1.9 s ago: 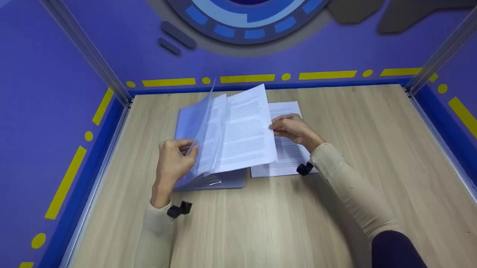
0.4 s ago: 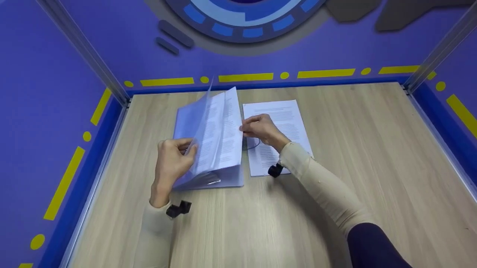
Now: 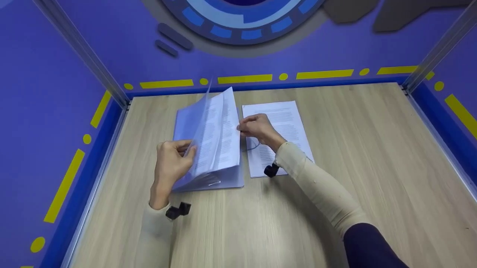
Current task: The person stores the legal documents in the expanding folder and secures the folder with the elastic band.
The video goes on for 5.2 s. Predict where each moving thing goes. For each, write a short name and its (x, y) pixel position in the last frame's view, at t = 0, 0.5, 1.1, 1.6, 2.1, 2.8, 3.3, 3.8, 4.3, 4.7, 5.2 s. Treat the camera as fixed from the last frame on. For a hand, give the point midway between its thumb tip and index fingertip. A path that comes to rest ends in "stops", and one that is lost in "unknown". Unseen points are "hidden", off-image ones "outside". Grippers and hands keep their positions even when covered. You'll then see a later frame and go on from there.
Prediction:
right hand: (241, 129) (237, 130) (231, 136) (228, 135) (229, 133) (241, 127) (260, 123) (284, 125) (301, 130) (302, 134) (302, 136)

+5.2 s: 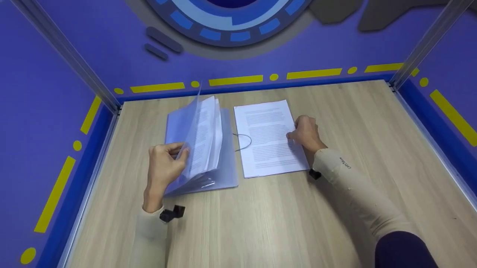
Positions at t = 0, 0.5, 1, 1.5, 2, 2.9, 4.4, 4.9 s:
white printed document: (270, 138) (270, 138) (270, 137) (270, 137) (271, 136) (278, 134) (268, 130) (261, 131)
right hand: (294, 135) (295, 136) (294, 135) (295, 131) (297, 132) (305, 134) (296, 128) (289, 129)

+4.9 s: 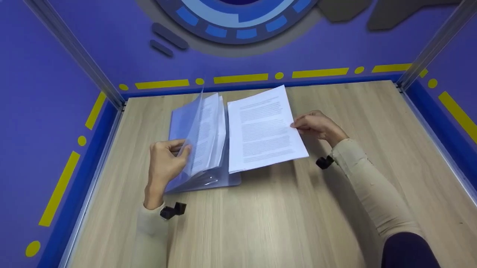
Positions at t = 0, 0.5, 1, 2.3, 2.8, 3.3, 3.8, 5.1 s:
white printed document: (265, 130) (257, 130) (250, 131) (243, 130) (240, 131) (237, 135) (234, 135) (228, 137)
right hand: (293, 128) (287, 128) (281, 128) (275, 128) (268, 127) (259, 131) (250, 133) (236, 136)

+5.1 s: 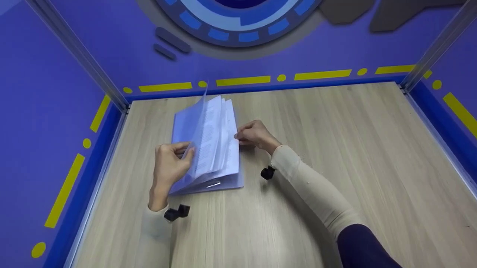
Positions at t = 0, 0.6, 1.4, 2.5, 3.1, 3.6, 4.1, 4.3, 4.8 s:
left hand: (197, 149) (197, 150) (204, 151) (222, 159) (224, 156) (223, 153) (225, 160) (226, 162) (227, 165)
right hand: (238, 138) (232, 141) (234, 142) (256, 138) (262, 138) (263, 138) (264, 138) (264, 140) (259, 145)

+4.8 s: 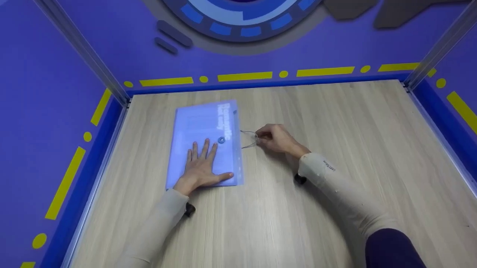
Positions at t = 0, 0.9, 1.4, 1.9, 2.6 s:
right hand: (259, 141) (242, 141) (233, 141) (226, 142) unknown

